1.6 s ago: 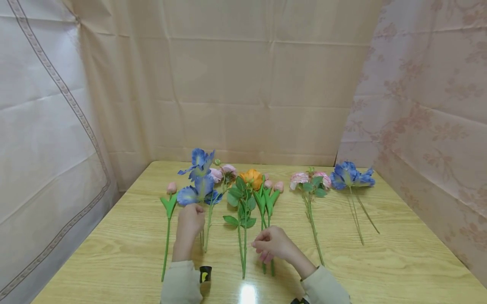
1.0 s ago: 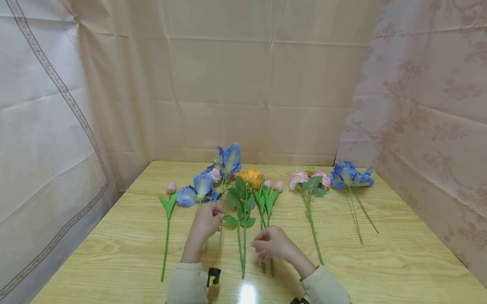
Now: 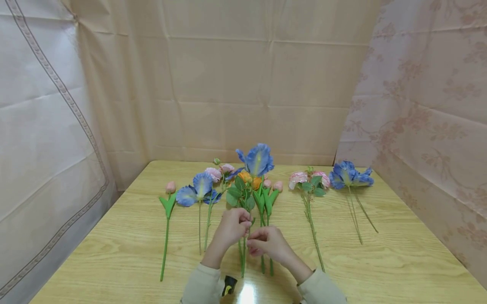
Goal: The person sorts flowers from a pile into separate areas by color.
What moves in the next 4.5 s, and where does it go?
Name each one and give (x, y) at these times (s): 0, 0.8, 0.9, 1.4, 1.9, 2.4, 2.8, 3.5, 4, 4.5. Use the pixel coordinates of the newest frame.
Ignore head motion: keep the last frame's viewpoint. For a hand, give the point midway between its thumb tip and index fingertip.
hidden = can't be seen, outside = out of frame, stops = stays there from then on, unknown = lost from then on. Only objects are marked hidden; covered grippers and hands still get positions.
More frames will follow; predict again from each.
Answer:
blue iris flower: (256, 172) (278, 168) (290, 168) (342, 163) (356, 172) (352, 182) (369, 189) (382, 204) stops
left hand: (252, 222) (258, 221) (257, 221) (257, 222) (257, 224) (257, 226) (256, 227) (256, 229) (247, 225) (200, 215)
right hand: (248, 242) (281, 229) (290, 227) (341, 217) (361, 221) (360, 227) (361, 228) (361, 232) (342, 221) (326, 228)

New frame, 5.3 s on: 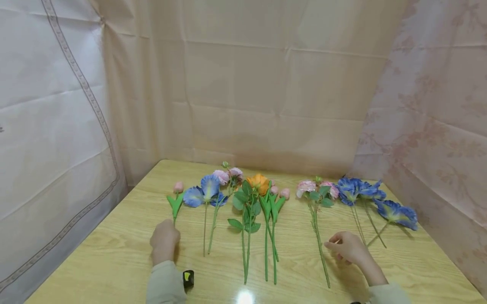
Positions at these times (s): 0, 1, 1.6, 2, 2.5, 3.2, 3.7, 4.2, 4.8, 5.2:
pink tulip: (174, 215) (175, 215) (181, 202) (207, 196) (246, 197) (275, 204) (279, 206) (279, 208) (282, 215) (277, 218)
left hand: (174, 234) (175, 236) (182, 226) (208, 217) (243, 224) (272, 235) (277, 238) stops
right hand: (328, 245) (325, 247) (321, 247) (316, 248) (307, 249) (284, 251) (274, 253) (272, 255) (280, 251) (282, 253)

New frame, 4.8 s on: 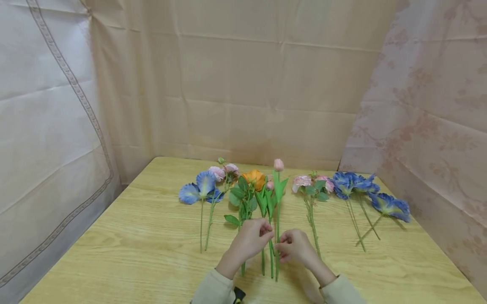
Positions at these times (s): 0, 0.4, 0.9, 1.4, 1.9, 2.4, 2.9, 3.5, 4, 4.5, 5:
blue iris flower: (202, 195) (202, 195) (202, 195) (202, 195) (202, 195) (202, 195) (202, 196) (205, 180) (211, 177) (215, 173) (231, 170)
left hand: (273, 233) (273, 234) (272, 235) (239, 216) (213, 221) (206, 227) (202, 225) (206, 223) (215, 220) (222, 216) (239, 217)

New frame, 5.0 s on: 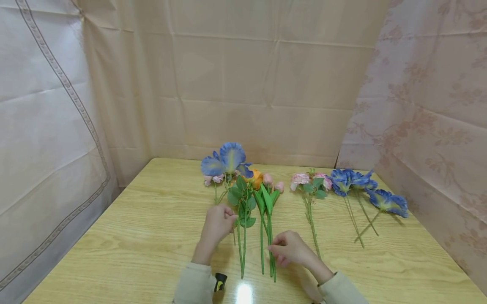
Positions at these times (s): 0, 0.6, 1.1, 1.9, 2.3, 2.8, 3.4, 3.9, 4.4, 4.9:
blue iris flower: (228, 171) (264, 180) (275, 177) (358, 157) (382, 161) (378, 170) (361, 187) (364, 187) stops
left hand: (237, 217) (266, 233) (270, 236) (266, 238) (264, 239) (264, 242) (262, 244) (261, 247) (248, 234) (221, 229)
right hand: (269, 249) (259, 244) (268, 239) (344, 213) (380, 219) (379, 226) (373, 232) (373, 236) (374, 236) (362, 230)

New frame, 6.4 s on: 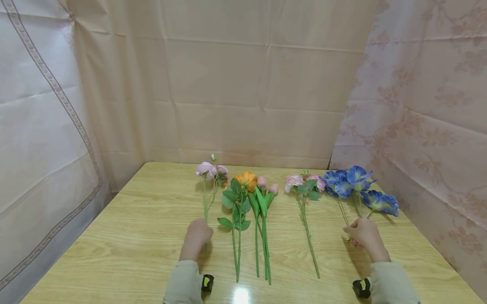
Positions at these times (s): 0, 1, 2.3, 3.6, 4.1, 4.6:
pink peony stem: (208, 189) (205, 175) (235, 157) (280, 173) (292, 177) (305, 192)
left hand: (208, 232) (203, 223) (231, 220) (272, 248) (274, 250) (275, 253)
right hand: (347, 233) (346, 234) (323, 230) (271, 230) (292, 222) (309, 228)

